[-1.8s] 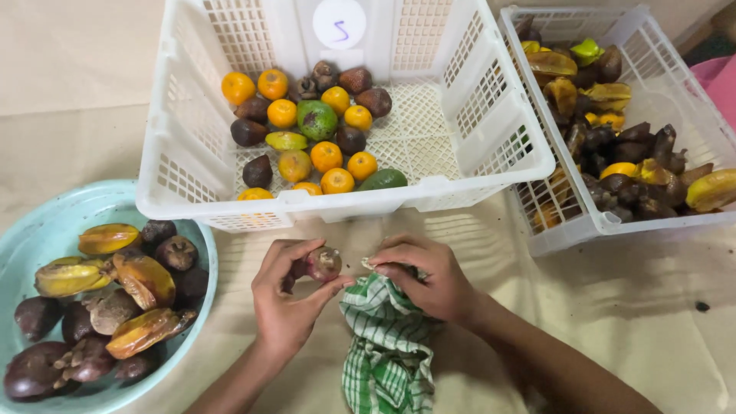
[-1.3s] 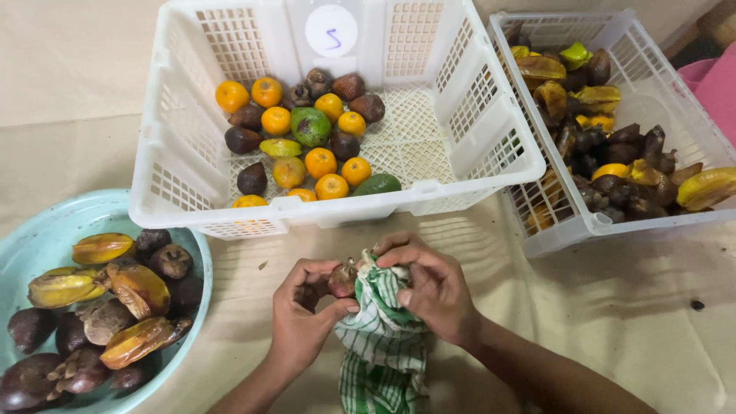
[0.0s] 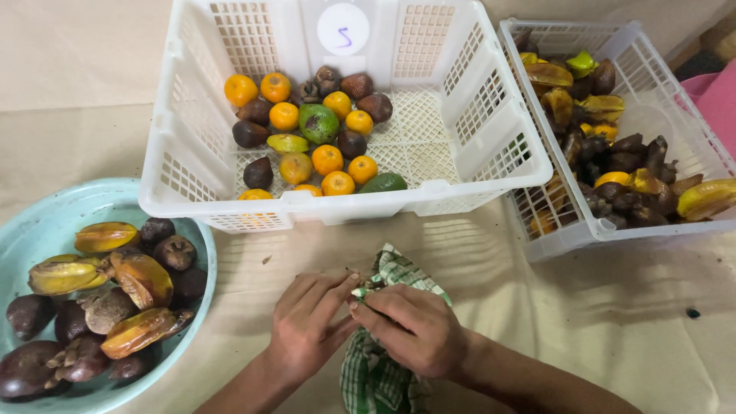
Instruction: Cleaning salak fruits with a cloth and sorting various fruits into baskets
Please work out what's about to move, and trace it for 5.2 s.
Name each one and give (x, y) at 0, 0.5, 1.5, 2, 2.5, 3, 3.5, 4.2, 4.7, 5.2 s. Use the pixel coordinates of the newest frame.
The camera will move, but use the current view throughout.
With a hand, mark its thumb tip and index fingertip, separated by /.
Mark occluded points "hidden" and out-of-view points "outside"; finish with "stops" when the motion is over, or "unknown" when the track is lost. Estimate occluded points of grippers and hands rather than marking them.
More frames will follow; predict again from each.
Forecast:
small purple mangosteen: (354, 285) (350, 287) (352, 270) (351, 273) (350, 283) (340, 266) (354, 287) (351, 279) (338, 269) (359, 281)
green and white checked cloth: (385, 351) (390, 336) (386, 332) (386, 338) (381, 350) (392, 333) (385, 348) stops
left hand: (368, 307)/(356, 280) (385, 306)/(355, 257) (364, 292)/(354, 246) (366, 290)/(352, 246) (361, 292)/(356, 256) (358, 286)/(339, 243) (367, 298)/(357, 263) (365, 292)/(348, 256) (349, 283)/(336, 248) (368, 306)/(337, 260)
right hand: (365, 319)/(355, 303) (401, 274)/(408, 262) (383, 279)/(389, 242) (382, 275)/(377, 264) (379, 291)/(360, 283) (412, 256)/(394, 250) (379, 296)/(366, 284) (379, 290)/(368, 289) (377, 334)/(368, 329) (379, 312)/(365, 254)

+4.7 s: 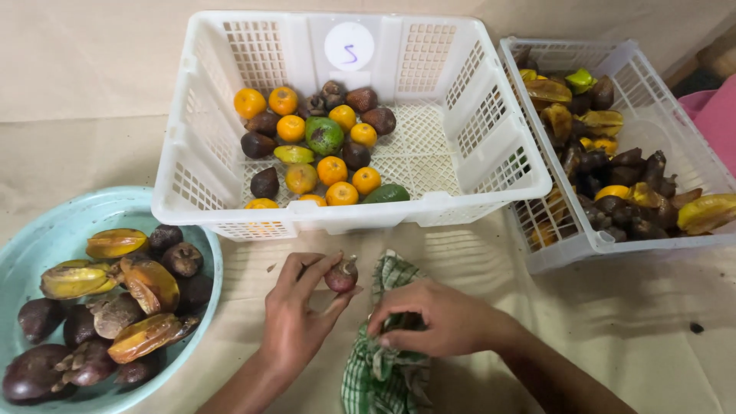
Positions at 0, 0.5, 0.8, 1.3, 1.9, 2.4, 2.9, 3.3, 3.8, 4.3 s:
small purple mangosteen: (340, 276) (361, 288) (370, 301) (368, 294) (355, 300) (365, 297) (373, 298) (363, 302) (394, 113) (376, 146)
green and white checked cloth: (384, 354) (388, 350) (385, 351) (384, 355) (384, 355) (384, 355) (384, 355) (384, 355) (407, 330) (407, 318)
left hand: (351, 291)/(339, 256) (370, 313)/(340, 267) (371, 313)/(352, 281) (375, 315)/(352, 278) (342, 287)/(351, 292) (342, 291)/(356, 320) (382, 320)/(360, 281) (362, 312)/(358, 311) (388, 341)/(399, 324) (386, 339)/(387, 334)
right hand: (379, 341)/(370, 335) (381, 319)/(368, 262) (383, 319)/(370, 274) (388, 293)/(367, 278) (368, 338)/(378, 318) (375, 314)/(372, 278) (390, 289)/(397, 311) (362, 325)/(361, 281) (400, 127)/(392, 94) (380, 151)/(366, 129)

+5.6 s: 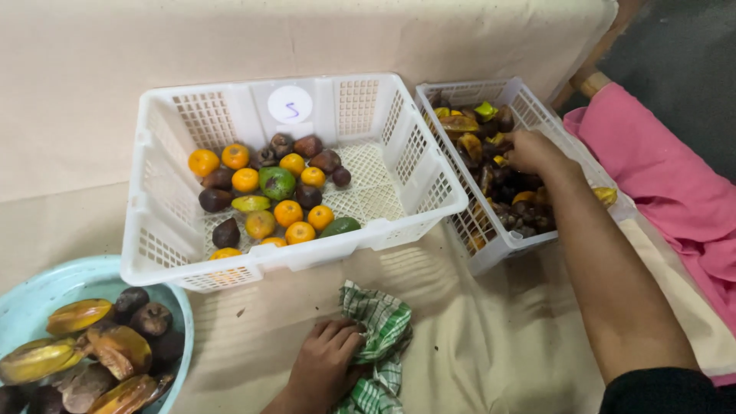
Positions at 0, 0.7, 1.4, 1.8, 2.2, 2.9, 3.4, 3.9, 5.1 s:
green and white checked cloth: (377, 343) (378, 339) (380, 333) (379, 333) (379, 324) (378, 318) (375, 314) (375, 335) (353, 368)
small dark brown salak: hidden hidden hidden hidden hidden hidden hidden (393, 257) (343, 309)
left hand: (368, 367)/(363, 344) (365, 372)/(361, 343) (361, 367)/(359, 341) (362, 368)/(359, 341) (369, 358)/(360, 339) (361, 335)/(358, 338) (357, 333)/(356, 335) (366, 356)/(361, 320) (342, 325)/(340, 302)
right hand: (509, 157)/(501, 149) (498, 157)/(490, 152) (496, 163)/(483, 159) (495, 164)/(477, 151) (502, 146)/(489, 131) (479, 135)/(482, 122) (479, 131)/(487, 112) (411, 253)/(397, 236) (362, 329)/(362, 306)

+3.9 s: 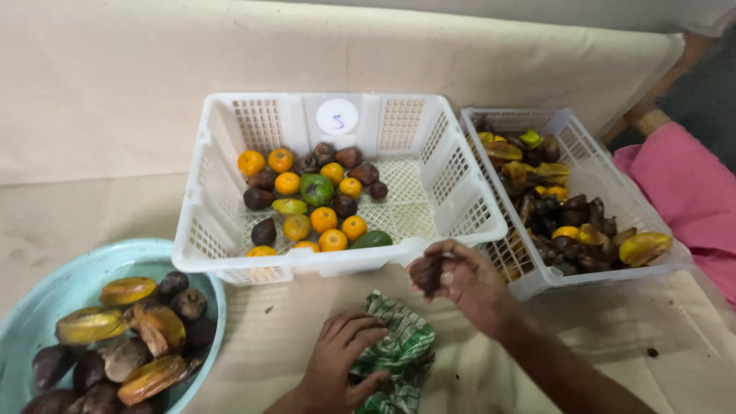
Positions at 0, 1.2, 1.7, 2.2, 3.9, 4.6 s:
green and white checked cloth: (398, 351) (373, 381) (373, 381) (373, 381) (371, 375) (402, 343)
small dark brown salak: (428, 274) (379, 334) (379, 342) (378, 340) (102, 344) (102, 344)
left hand: (389, 370)/(386, 333) (366, 336)/(365, 312) (367, 343)/(367, 318) (372, 344)/(367, 318) (374, 381)/(363, 349) (359, 362)/(367, 335)
right hand: (443, 271)/(430, 253) (385, 342)/(387, 319) (385, 352)/(390, 330) (384, 351)/(381, 321) (363, 360)/(345, 324) (574, 243)/(581, 231)

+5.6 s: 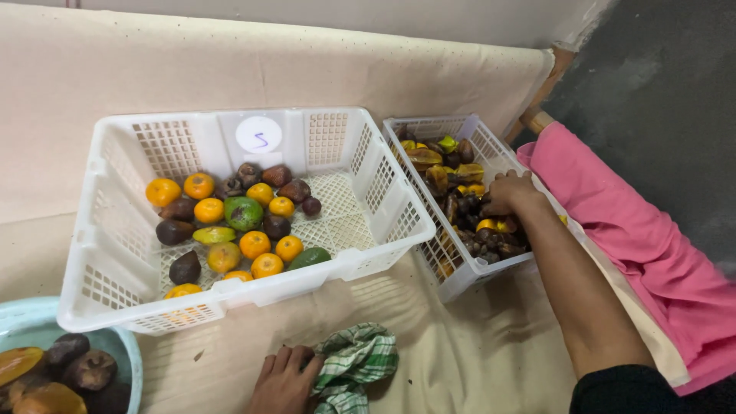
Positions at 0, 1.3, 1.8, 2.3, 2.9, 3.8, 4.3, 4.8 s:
green and white checked cloth: (353, 362) outside outside (327, 410) (325, 404) (327, 412) stops
large dark brown salak: hidden (316, 356) (294, 348) (290, 342) (286, 344) (306, 351) stops
left hand: (312, 397)/(321, 358) (326, 380)/(303, 339) (307, 371)/(276, 341) (297, 362)/(268, 317) (263, 355)/(298, 338) (303, 370)/(304, 344) (305, 368)/(303, 345) (298, 366)/(300, 341)
right hand: (484, 211)/(492, 195) (326, 340)/(314, 336) (330, 393)/(312, 359) (319, 368)/(330, 364) (350, 390)/(318, 340) (328, 370)/(323, 334) (326, 362)/(332, 341) (327, 358)/(335, 355)

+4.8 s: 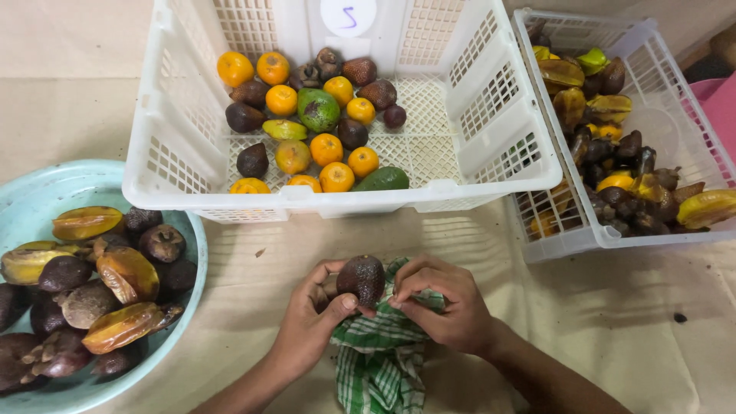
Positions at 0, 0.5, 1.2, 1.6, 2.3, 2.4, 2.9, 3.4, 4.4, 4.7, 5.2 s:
large dark brown salak: (361, 281) (361, 280) (366, 287) (382, 301) (374, 291) (374, 291) (375, 294) (372, 290) (372, 279) (369, 287) (368, 287)
left hand: (354, 297)/(358, 268) (356, 296)/(359, 267) (352, 296)/(371, 278) (363, 303)/(365, 297) (378, 321)/(359, 271) (370, 316)/(360, 271) (375, 319)/(359, 266) (378, 316)/(354, 273) (378, 313)/(352, 265) (370, 308)/(352, 270) (351, 306)/(353, 283)
right hand: (390, 301)/(400, 300) (390, 301)/(396, 295) (379, 327)/(385, 258) (382, 330)/(382, 279) (383, 336)/(377, 258) (377, 326)/(375, 258) (376, 325)/(376, 264) (377, 320)/(376, 263) (382, 303)/(374, 253) (383, 303)/(370, 264) (373, 318)/(376, 256)

